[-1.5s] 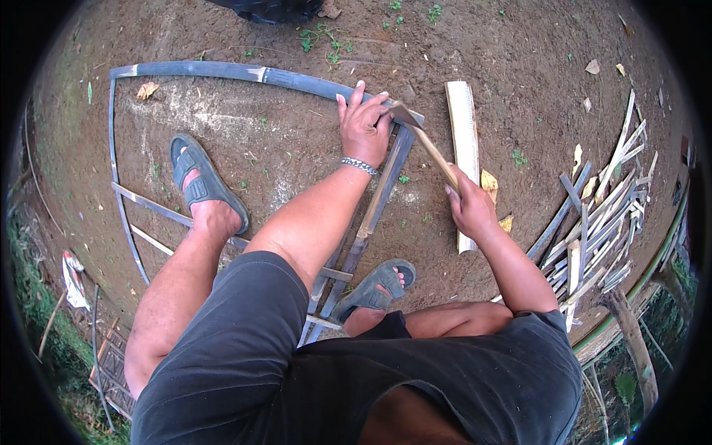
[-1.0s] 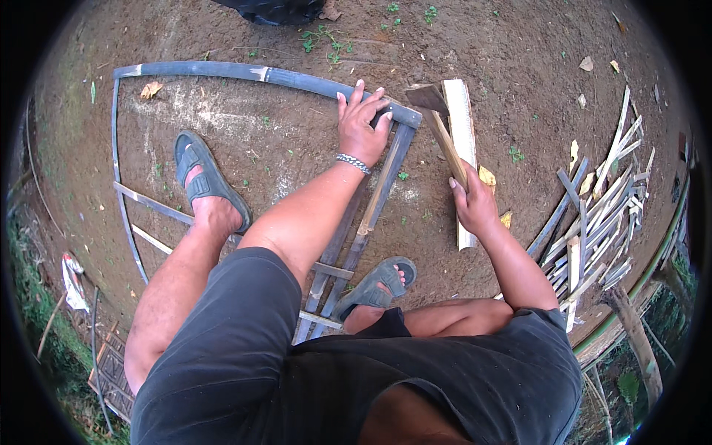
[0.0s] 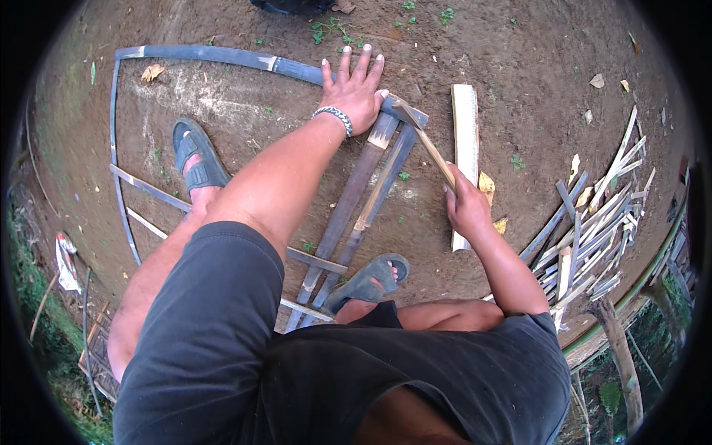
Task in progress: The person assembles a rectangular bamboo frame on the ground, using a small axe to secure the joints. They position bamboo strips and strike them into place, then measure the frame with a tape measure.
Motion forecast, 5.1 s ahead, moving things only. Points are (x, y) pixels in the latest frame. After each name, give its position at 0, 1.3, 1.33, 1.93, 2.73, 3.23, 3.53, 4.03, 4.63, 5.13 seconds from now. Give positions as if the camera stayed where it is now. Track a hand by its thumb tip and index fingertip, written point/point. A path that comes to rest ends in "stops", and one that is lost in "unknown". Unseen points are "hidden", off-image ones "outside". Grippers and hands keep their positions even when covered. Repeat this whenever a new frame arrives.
small axe with wooden handle: (429, 147) (464, 166) (436, 151) (436, 142) (505, 187) stops
right hand: (448, 192)/(451, 166) (454, 191)/(457, 173) (452, 189)/(455, 171) (452, 187)/(456, 170) (447, 282)/(445, 285) (445, 377)/(453, 367) (424, 372)/(435, 360) (420, 407)/(425, 398) (460, 385)/(465, 380) (517, 367)/(519, 358)

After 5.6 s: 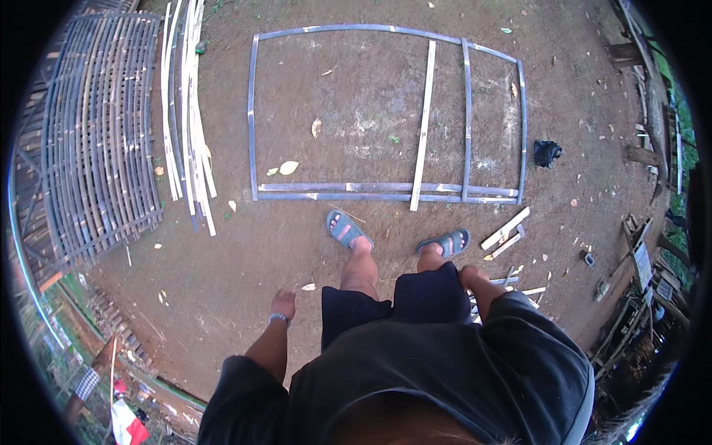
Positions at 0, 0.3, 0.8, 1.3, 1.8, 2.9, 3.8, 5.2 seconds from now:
green tape measure with yellow blade: (200, 48) (200, 48) (200, 48) (200, 48) (200, 48) (289, 163) (364, 95) (431, 187)
left hand: (295, 295)/(293, 291) (288, 322)/(284, 323) (211, 175)/(209, 182) (207, 85)/(204, 87) (193, 62)/(204, 49) (287, 174)/(294, 174) (365, 108)/(363, 108) (438, 195)/(447, 185)
right hand: (459, 276)/(462, 275) (440, 228)/(442, 227) (373, 130)/(377, 136) (355, 146)/(362, 152) (237, 115)/(240, 121) (295, 167)/(298, 165) (498, 227)/(496, 229) (514, 195)/(513, 196)

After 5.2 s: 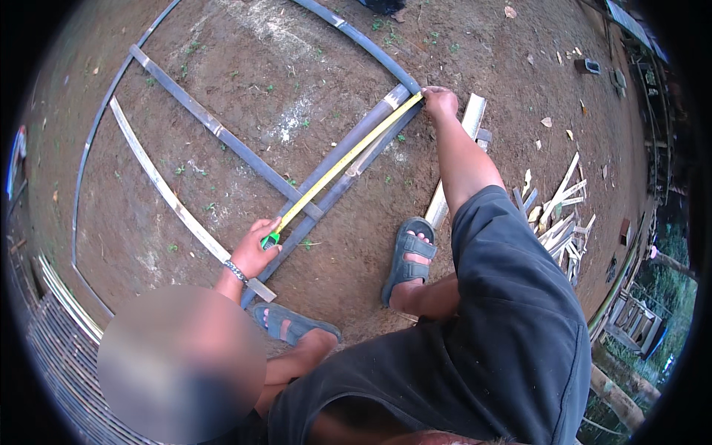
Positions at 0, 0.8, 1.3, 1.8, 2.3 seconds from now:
green tape measure with yellow blade: (270, 239) (292, 231) (300, 224) stops
short dark bamboo strip: (217, 130) (217, 130) (245, 145) (240, 159) (235, 164)
left hand: (279, 249)/(280, 217) (294, 242)/(293, 214) (296, 243)/(294, 213) (295, 251)/(289, 227) (295, 251)/(294, 225)
right hand: (424, 88)/(427, 90) (423, 86)/(433, 75) (284, 181)/(283, 146) (279, 197)/(273, 160) (273, 203)/(268, 167)

